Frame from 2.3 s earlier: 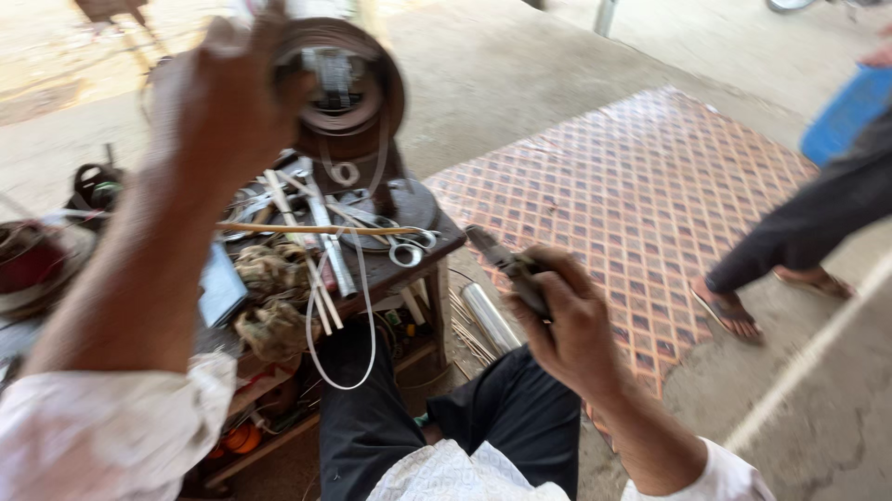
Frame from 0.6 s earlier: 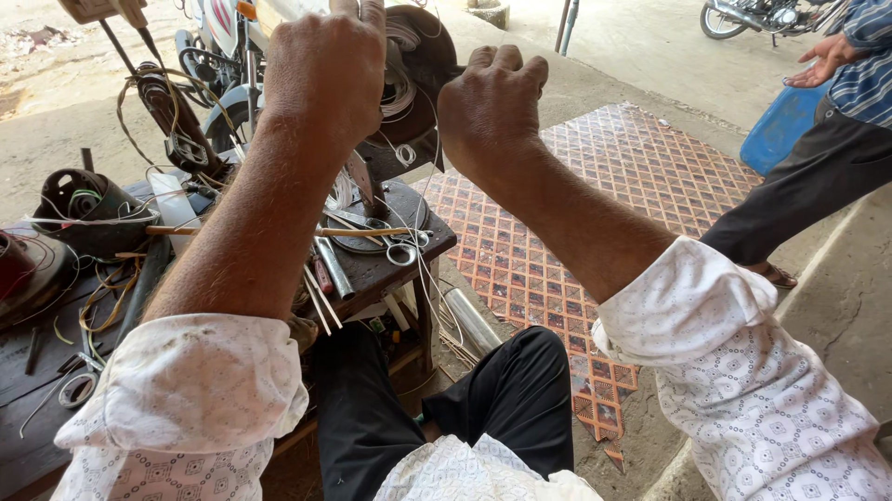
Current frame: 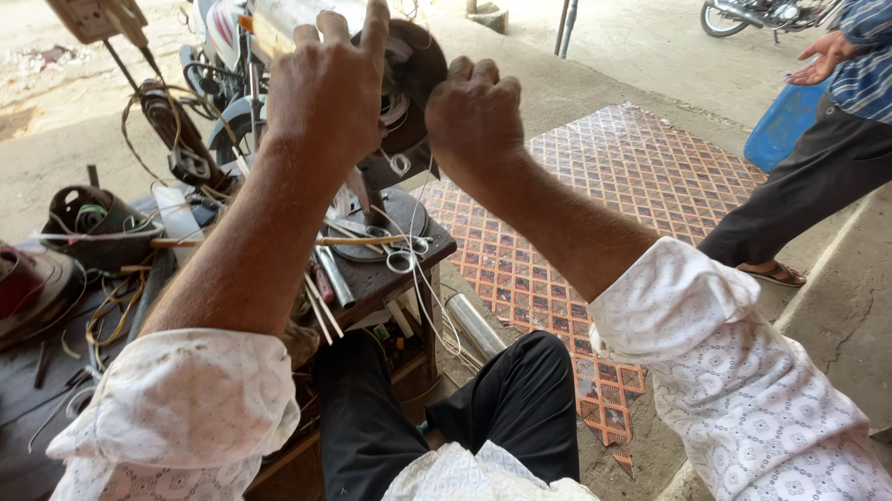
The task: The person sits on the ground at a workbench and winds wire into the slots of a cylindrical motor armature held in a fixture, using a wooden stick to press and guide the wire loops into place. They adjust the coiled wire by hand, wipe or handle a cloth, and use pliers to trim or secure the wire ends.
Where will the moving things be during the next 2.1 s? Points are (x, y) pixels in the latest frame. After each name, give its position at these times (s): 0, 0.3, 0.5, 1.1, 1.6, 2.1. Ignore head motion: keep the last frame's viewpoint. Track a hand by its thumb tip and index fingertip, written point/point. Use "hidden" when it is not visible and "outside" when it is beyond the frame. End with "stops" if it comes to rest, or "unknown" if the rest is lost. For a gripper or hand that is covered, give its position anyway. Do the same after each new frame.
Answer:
left hand: (341, 106)/outside (366, 116)/(388, 5) (352, 111)/(379, 0) (340, 127)/(360, 16) (321, 113)/(333, 17) (356, 134)/(344, 26)
right hand: (442, 120)/(464, 104) (435, 111)/(455, 99) (448, 113)/(465, 109) (448, 102)/(454, 79) (448, 98)/(447, 79) (447, 106)/(451, 89)

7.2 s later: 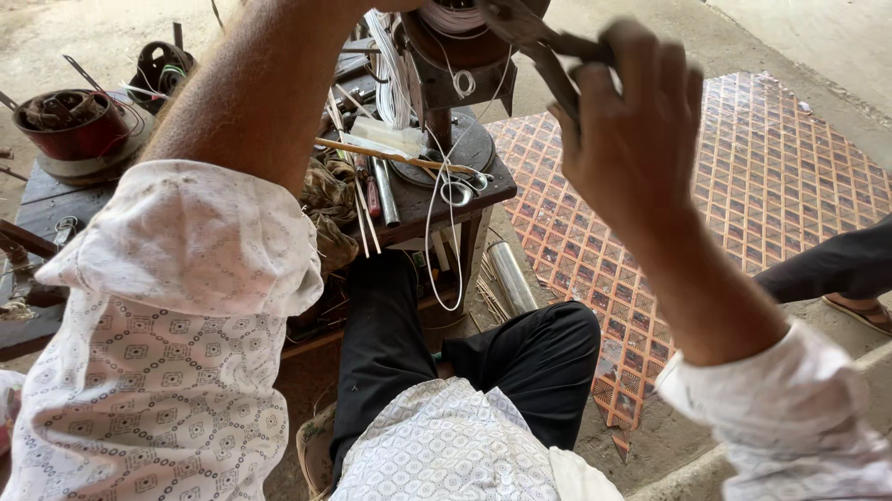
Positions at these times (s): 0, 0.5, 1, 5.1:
grey-handled pliers: (546, 49) hidden hidden (733, 284)
right hand: (562, 107)/(592, 89) outside (472, 12)/(478, 5) (717, 303)/(745, 283)

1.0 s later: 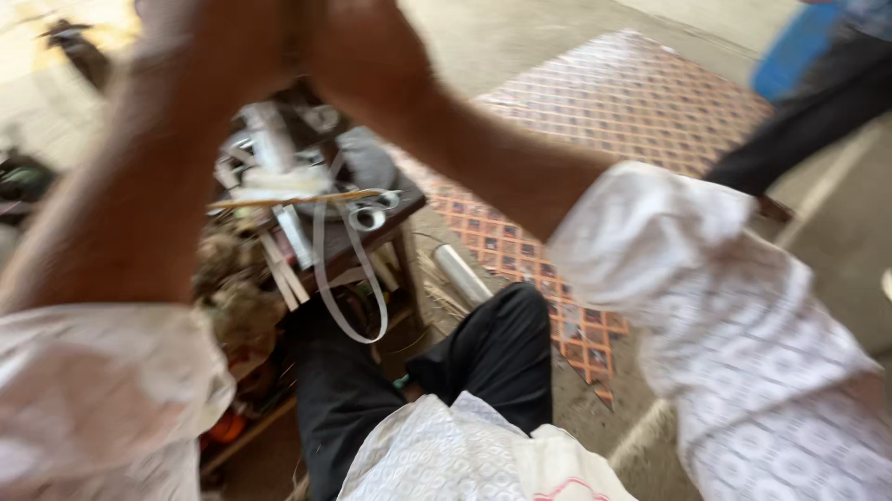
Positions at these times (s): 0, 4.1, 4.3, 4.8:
grey-handled pliers: hidden (635, 231) (555, 292) (372, 211)
translucent folded plastic strip: hidden (526, 149) (468, 236) (292, 186)
left hand: (266, 40)/outside (240, 189)/(196, 151) (321, 328)/(299, 301) (373, 370)/(358, 349)
right hand: (321, 43)/(325, 36) (634, 250)/(651, 224) (559, 303)/(578, 291) (401, 220)/(413, 231)

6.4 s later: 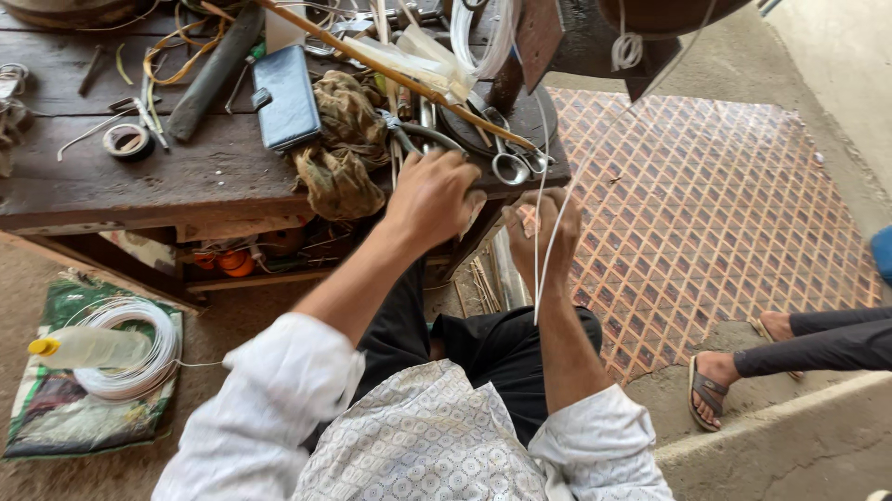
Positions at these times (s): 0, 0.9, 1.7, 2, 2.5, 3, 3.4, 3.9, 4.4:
thin wooden stick: hidden hidden hidden hidden hidden hidden (475, 257) (497, 327) (585, 364)
left hand: (473, 198)/(468, 183) (455, 142)/(462, 136) (455, 144)/(481, 114) (452, 146)/(485, 110) (432, 148)/(445, 139) (454, 174)/(460, 184) (487, 353)/(508, 344) (526, 425)/(559, 422) (597, 492)/(638, 480)
right hand: (506, 211)/(524, 201) (503, 181)/(513, 171) (556, 308)/(558, 306) (565, 317)/(563, 317) (550, 313)/(552, 313) (544, 317)/(548, 316) (505, 322)/(524, 291) (493, 343)/(495, 320) (551, 334)/(566, 324)

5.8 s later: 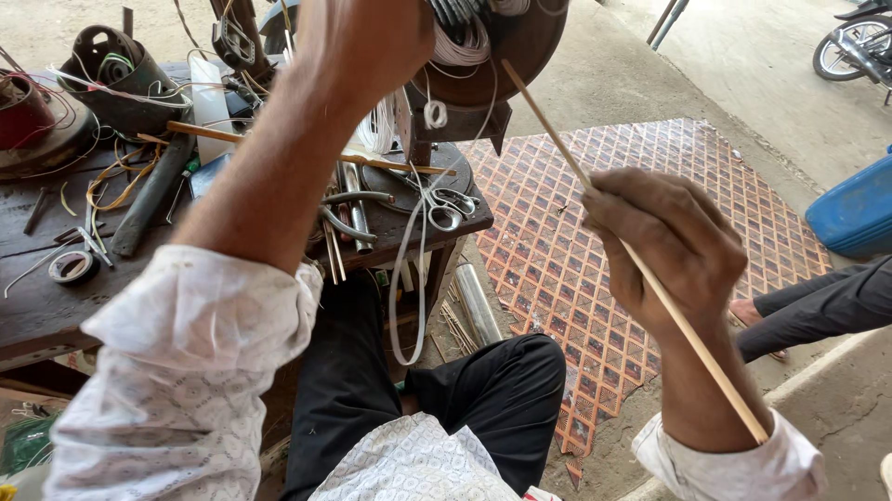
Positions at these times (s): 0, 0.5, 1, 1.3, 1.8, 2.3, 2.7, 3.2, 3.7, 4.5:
thin wooden stick: (630, 250) (616, 190) (567, 159) (559, 158) (560, 135) (550, 133) (556, 131) (541, 151) (526, 198) (567, 130)
right hand: (583, 214)/(592, 197) (555, 140)/(558, 126) (521, 133)/(524, 116) (510, 129)/(511, 113) (513, 116)/(510, 100) (508, 111)/(505, 94) (511, 115)/(508, 96) (514, 141)/(497, 124) (494, 151)/(482, 141) (521, 112)/(507, 93)

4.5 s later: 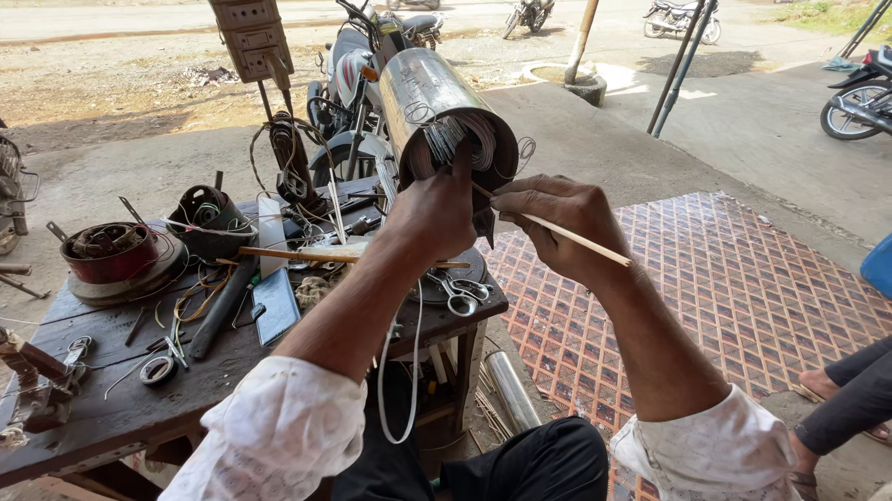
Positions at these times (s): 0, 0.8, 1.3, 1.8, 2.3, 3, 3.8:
grey-handled pliers: hidden hidden hidden (368, 310) (500, 370) outside (550, 351)
thin wooden stick: (546, 224) (484, 248) (500, 261) (499, 263) (496, 258) (494, 255) (486, 240)
left hand: (459, 222)/(453, 131) (464, 251)/(491, 209) (509, 280)/(523, 267) (516, 297)/(526, 279) (510, 291)/(519, 269) (514, 295)/(517, 266) (507, 285)/(514, 257)
right hand: (508, 214)/(493, 202) (470, 240)/(462, 228) (469, 292)/(477, 284) (407, 304)/(414, 301) (503, 382)/(500, 375) (529, 416)/(570, 405) (517, 381)/(543, 371)

